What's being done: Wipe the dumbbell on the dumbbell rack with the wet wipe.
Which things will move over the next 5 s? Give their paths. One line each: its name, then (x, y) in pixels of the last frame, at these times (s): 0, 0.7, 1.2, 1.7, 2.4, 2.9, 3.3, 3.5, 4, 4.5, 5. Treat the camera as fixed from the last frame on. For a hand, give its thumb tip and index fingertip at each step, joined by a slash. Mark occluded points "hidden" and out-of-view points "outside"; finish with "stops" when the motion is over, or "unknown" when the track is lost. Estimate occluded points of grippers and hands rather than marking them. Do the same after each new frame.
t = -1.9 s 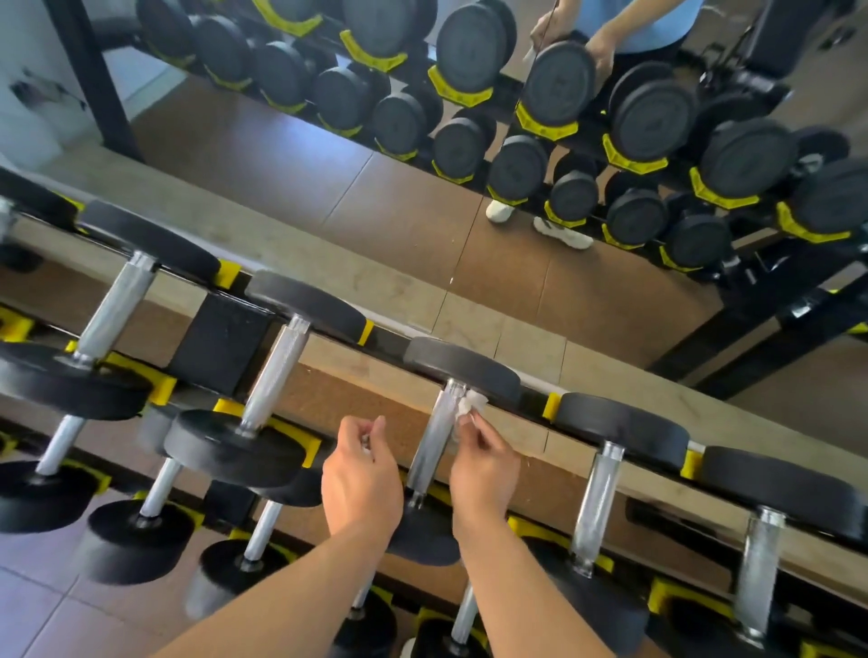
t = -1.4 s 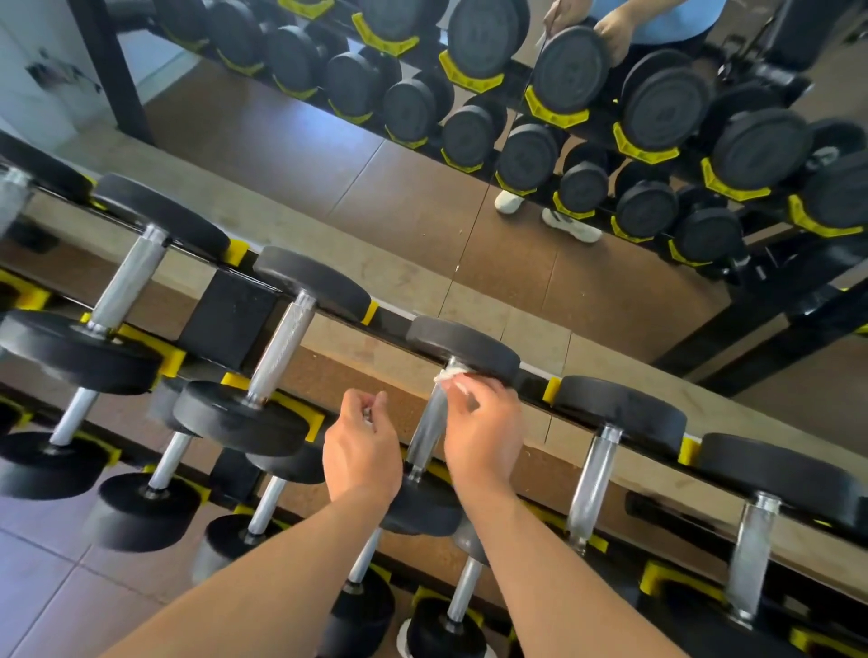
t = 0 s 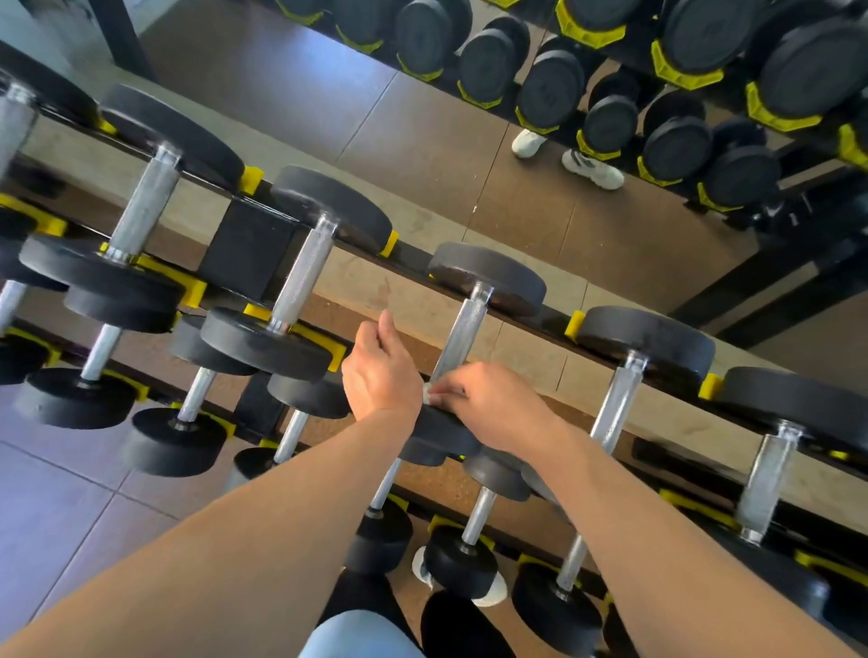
crumpled white wet wipe: (429, 393) (489, 423) (543, 450) (687, 534) (604, 399) (605, 470) (631, 411) (599, 373) (599, 393) (605, 380) (610, 369)
left hand: (377, 314)/(393, 350) (390, 317)/(394, 334) (433, 331)/(428, 341) (588, 453)/(578, 481) (533, 432)/(539, 446) (537, 425)/(543, 441) (540, 421)/(546, 438) (543, 420)/(550, 440) (540, 425)/(542, 439) (539, 428)/(542, 439) (542, 422)/(538, 429)
right hand: (435, 389)/(429, 394) (460, 399)/(454, 409) (555, 424)/(542, 414) (713, 518)/(678, 506) (609, 408)/(604, 388) (633, 502)/(602, 472) (658, 421)/(640, 405) (624, 413)/(608, 385) (618, 399)/(605, 386) (589, 457)/(591, 461) (630, 409)/(622, 377)

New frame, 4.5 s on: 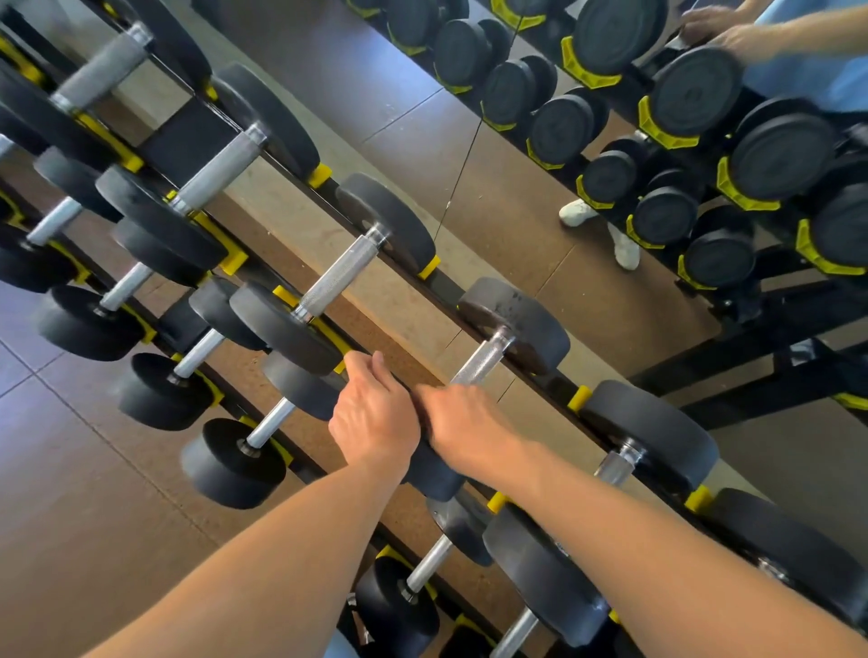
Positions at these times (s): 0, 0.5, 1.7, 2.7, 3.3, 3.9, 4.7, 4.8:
crumpled white wet wipe: (456, 338) (474, 338) (434, 378) (484, 413) (444, 414) (466, 444) (513, 456) (542, 486)
left hand: (371, 356)/(375, 372) (379, 355)/(380, 367) (375, 353)/(380, 364) (379, 354)/(382, 368) (379, 355)/(382, 367) (379, 354)/(384, 368) (381, 353)/(383, 365) (395, 355)/(392, 368)
right hand: (416, 405)/(420, 412) (483, 383)/(482, 348) (443, 401)/(433, 400) (502, 408)/(498, 392) (464, 419)/(452, 402) (473, 455)/(461, 448) (539, 460)/(536, 444) (571, 489)/(559, 475)

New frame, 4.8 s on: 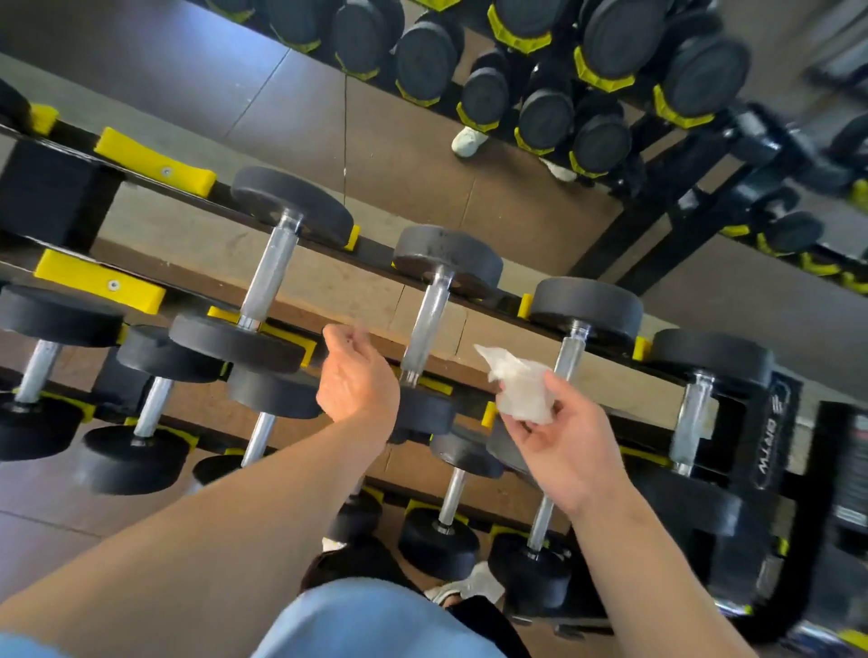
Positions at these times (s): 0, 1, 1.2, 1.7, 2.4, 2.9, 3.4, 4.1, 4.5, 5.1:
crumpled white wet wipe: (519, 384) (568, 340) (551, 369) (548, 381) (544, 399) (569, 419) (610, 348) (593, 353) (572, 427) (583, 428)
left hand: (355, 326)/(356, 339) (507, 392)/(506, 397) (507, 391)/(508, 397) (494, 389)/(493, 389) (496, 386)/(497, 386) (499, 386)/(495, 383) (503, 381)/(502, 381) stops
right hand: (542, 376)/(530, 371) (580, 370)/(574, 348) (565, 385)/(548, 378) (575, 368)/(563, 353) (566, 405)/(541, 406) (571, 416)/(567, 421) (612, 365)/(607, 335) (601, 345)/(590, 345) (589, 440)/(568, 437) (595, 435)/(579, 443)

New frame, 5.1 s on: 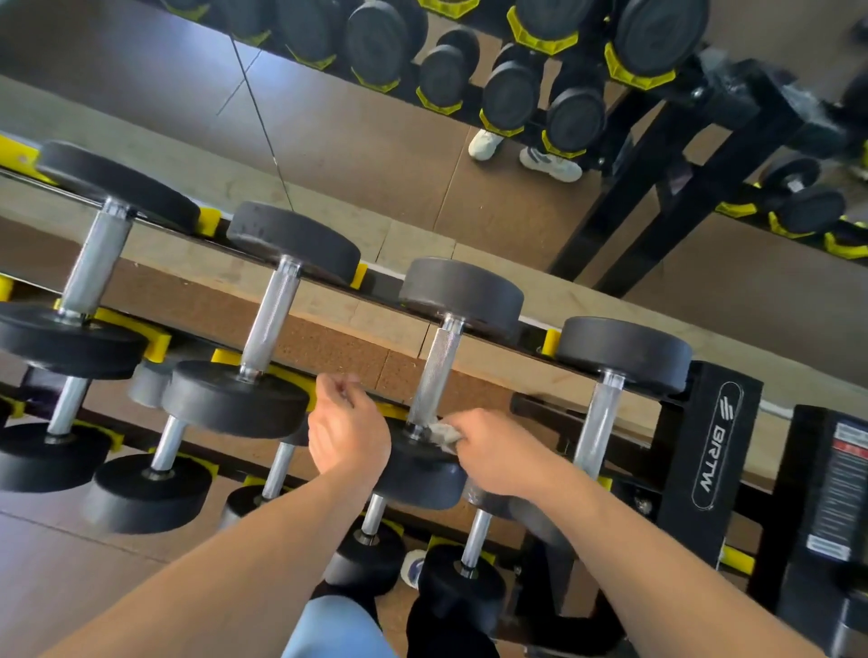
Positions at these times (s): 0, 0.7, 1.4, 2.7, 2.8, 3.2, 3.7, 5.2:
crumpled white wet wipe: (445, 434) (401, 420) (405, 425) (581, 430) (576, 465) (574, 480) (613, 474) (572, 419)
left hand: (346, 378)/(350, 382) (344, 378)/(351, 384) (345, 381)/(350, 381) (521, 435)/(523, 447) (519, 436)/(523, 449) (522, 435)/(522, 443) (525, 437)/(524, 446) (526, 434)/(528, 449)
right hand: (457, 442)/(439, 451) (408, 421)/(395, 419) (418, 432)/(422, 448) (592, 452)/(575, 443) (590, 482)/(574, 477) (594, 485)/(573, 482) (615, 465)/(607, 468) (593, 420)/(580, 416)

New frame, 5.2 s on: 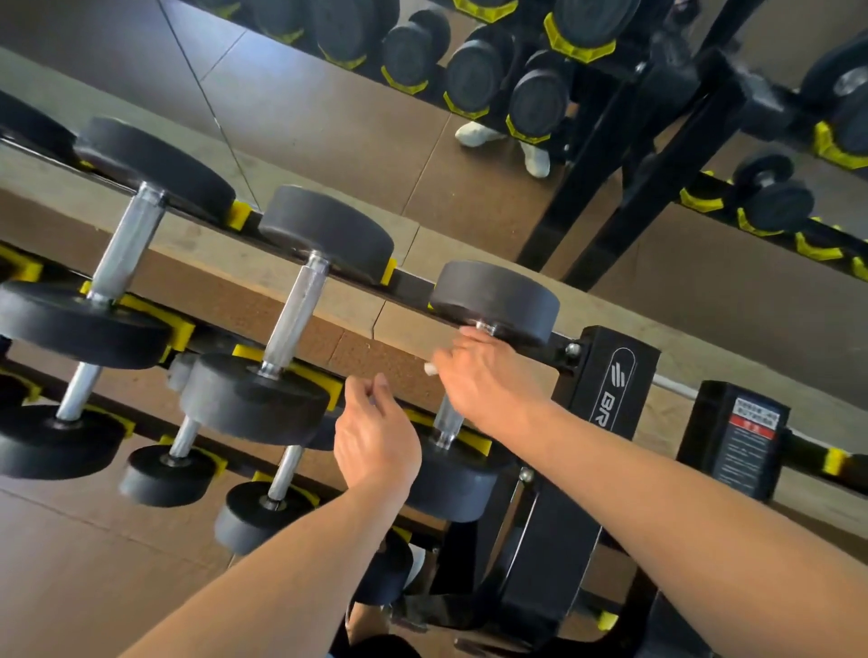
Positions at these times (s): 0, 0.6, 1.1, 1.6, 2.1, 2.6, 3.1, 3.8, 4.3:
crumpled white wet wipe: (433, 368) (529, 363) (498, 399) (459, 442) (403, 550) (307, 644) (413, 523) (368, 504) (379, 494)
left hand: (374, 376)/(381, 394) (374, 377)/(382, 391) (372, 377)/(380, 393) (372, 376)/(379, 390) (313, 512)/(321, 519) (225, 585)/(231, 595) (338, 525)/(343, 530) (336, 506)/(338, 514) (328, 505)/(336, 515)
right hand: (451, 367)/(446, 366) (546, 347)/(529, 354) (511, 394)/(496, 397) (490, 455)/(486, 458) (412, 572)/(409, 580) (308, 641)/(322, 627) (410, 521)/(417, 516) (374, 523)/(367, 510) (393, 508)/(376, 487)

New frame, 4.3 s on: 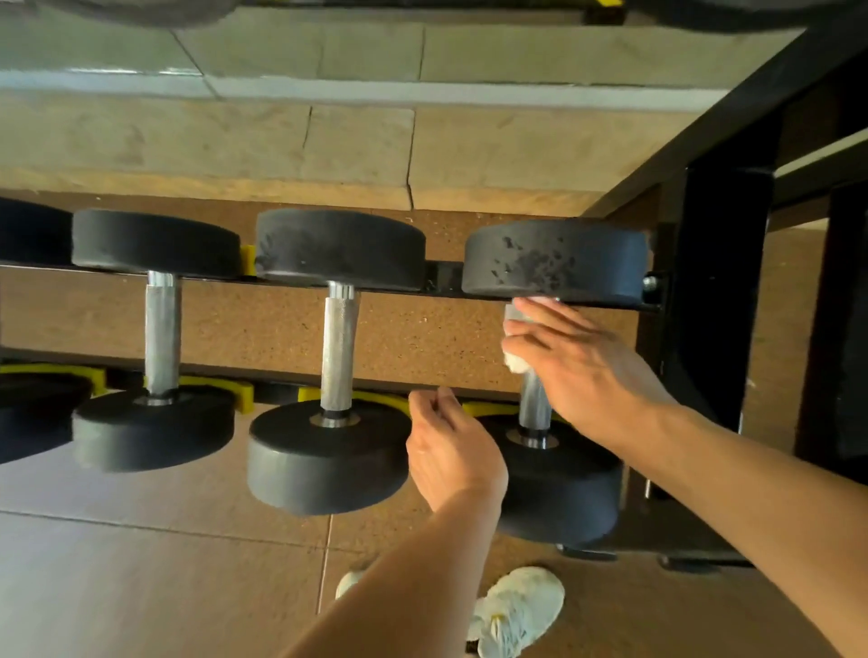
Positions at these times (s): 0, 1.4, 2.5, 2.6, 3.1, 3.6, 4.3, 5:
crumpled white wet wipe: (517, 347) (537, 329) (569, 413) (573, 403) (306, 464) (48, 565) (70, 574) (129, 468)
folded white wet wipe: hidden hidden hidden hidden hidden (63, 628) (208, 507) (192, 483)
left hand: (429, 389)/(450, 404) (434, 392)/(450, 402) (432, 390)/(448, 404) (432, 388)/(448, 404) (285, 442)/(358, 466) (37, 481)/(122, 544) (90, 549)/(117, 535) (167, 449)/(205, 466)
right hand: (553, 360)/(505, 340) (538, 356)/(540, 308) (579, 410)/(575, 391) (596, 401)/(588, 389) (302, 548)/(281, 490) (64, 588)/(104, 559) (212, 514)/(226, 508) (145, 500)/(202, 494)

